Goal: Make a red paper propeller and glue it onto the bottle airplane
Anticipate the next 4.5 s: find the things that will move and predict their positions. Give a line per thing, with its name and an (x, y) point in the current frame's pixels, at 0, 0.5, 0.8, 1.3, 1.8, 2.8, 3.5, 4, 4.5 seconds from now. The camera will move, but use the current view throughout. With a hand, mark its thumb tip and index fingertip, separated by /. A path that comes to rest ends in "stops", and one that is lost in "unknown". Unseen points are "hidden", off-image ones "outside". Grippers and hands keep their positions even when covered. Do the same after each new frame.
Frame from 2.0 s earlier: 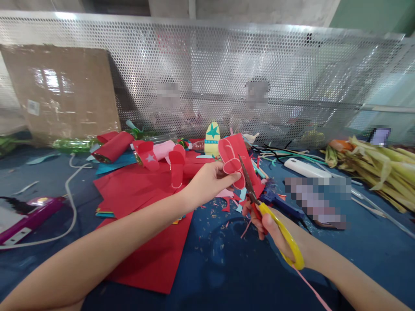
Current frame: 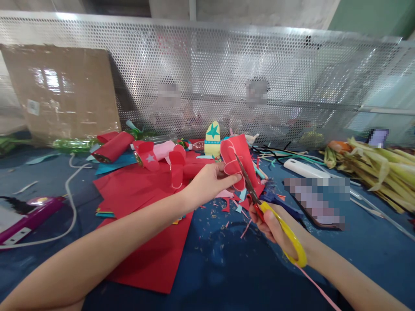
red paper propeller cutout: (234, 167) (233, 167) (233, 167) (233, 167) (233, 168) (233, 168) (236, 174) (236, 175) (235, 177)
left hand: (242, 177)/(243, 184) (243, 177)/(241, 183) (240, 173)/(241, 184) (240, 174)/(237, 183) (239, 175)/(234, 184) (242, 175)/(240, 184) (248, 180)/(242, 191) (247, 180)/(244, 195) (248, 180)/(244, 194)
right hand: (259, 211)/(258, 227) (259, 209)/(259, 226) (259, 208)/(259, 227) (256, 210)/(257, 224) (254, 209)/(259, 226) (256, 210)/(254, 224) (262, 208)/(245, 219) (264, 206)/(253, 225) (258, 204)/(249, 223)

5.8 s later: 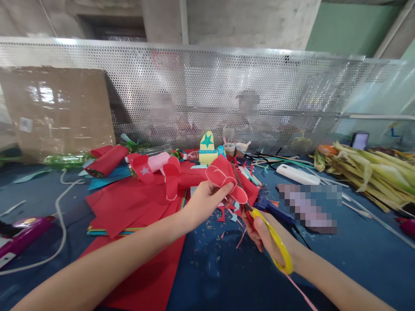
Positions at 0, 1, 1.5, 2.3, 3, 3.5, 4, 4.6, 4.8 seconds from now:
left hand: (236, 184)/(237, 198) (234, 182)/(233, 193) (234, 185)/(231, 199) (238, 190)/(233, 205) (236, 192)/(233, 203) (237, 193)/(234, 204) (237, 192)/(233, 204) (233, 190)/(229, 199) (234, 191)/(229, 201)
right hand: (251, 216)/(247, 230) (248, 212)/(259, 229) (249, 218)/(252, 233) (250, 224)/(238, 223) (253, 222)/(245, 232) (255, 221)/(252, 237) (253, 217)/(258, 236) (250, 222)/(252, 237) (251, 223)/(251, 236)

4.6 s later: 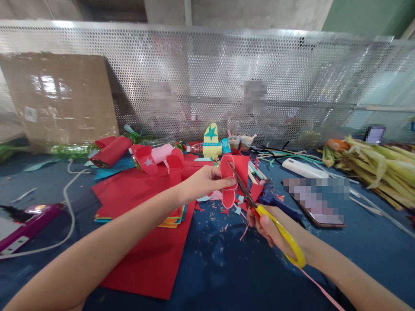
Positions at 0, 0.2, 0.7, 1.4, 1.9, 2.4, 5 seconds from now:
red paper propeller cutout: (229, 181) (229, 182) (229, 184) (229, 184) (229, 184) (228, 184) (241, 183)
right hand: (256, 215)/(256, 229) (257, 216)/(255, 229) (256, 217)/(258, 230) (256, 215)/(260, 231) (256, 215)/(262, 230) (257, 217)/(261, 229) (260, 208)/(262, 230)

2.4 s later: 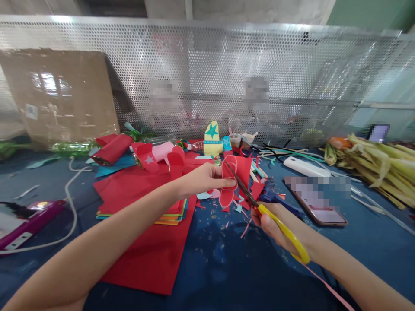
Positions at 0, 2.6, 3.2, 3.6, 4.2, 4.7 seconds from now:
red paper propeller cutout: (229, 181) (242, 181) (242, 181) (243, 180) (242, 180) (241, 185)
left hand: (238, 185)/(231, 193) (242, 178)/(237, 195) (241, 179)/(236, 198) (241, 178)/(238, 193) (244, 177)/(244, 183) (242, 175)/(244, 178)
right hand: (259, 215)/(261, 227) (261, 205)/(263, 227) (260, 204)/(262, 225) unknown

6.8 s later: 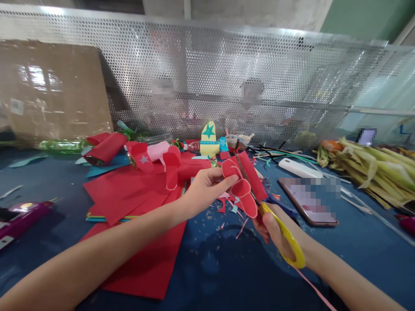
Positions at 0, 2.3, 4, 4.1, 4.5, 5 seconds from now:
left hand: (241, 180)/(242, 180) (241, 182)/(239, 190) stops

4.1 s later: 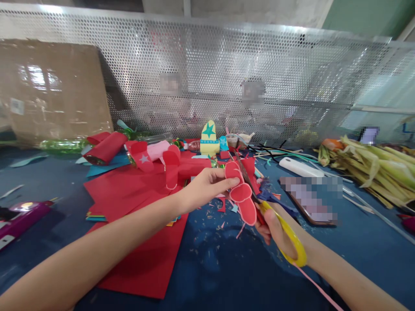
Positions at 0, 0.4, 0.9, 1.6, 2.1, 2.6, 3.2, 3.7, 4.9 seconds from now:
left hand: (244, 182)/(242, 190) (243, 182)/(241, 190) (244, 184)/(242, 190) (237, 173)/(234, 187) (239, 176)/(236, 190) (240, 176)/(236, 190) (242, 176)/(235, 190) (241, 176)/(234, 190) (237, 175)/(231, 189)

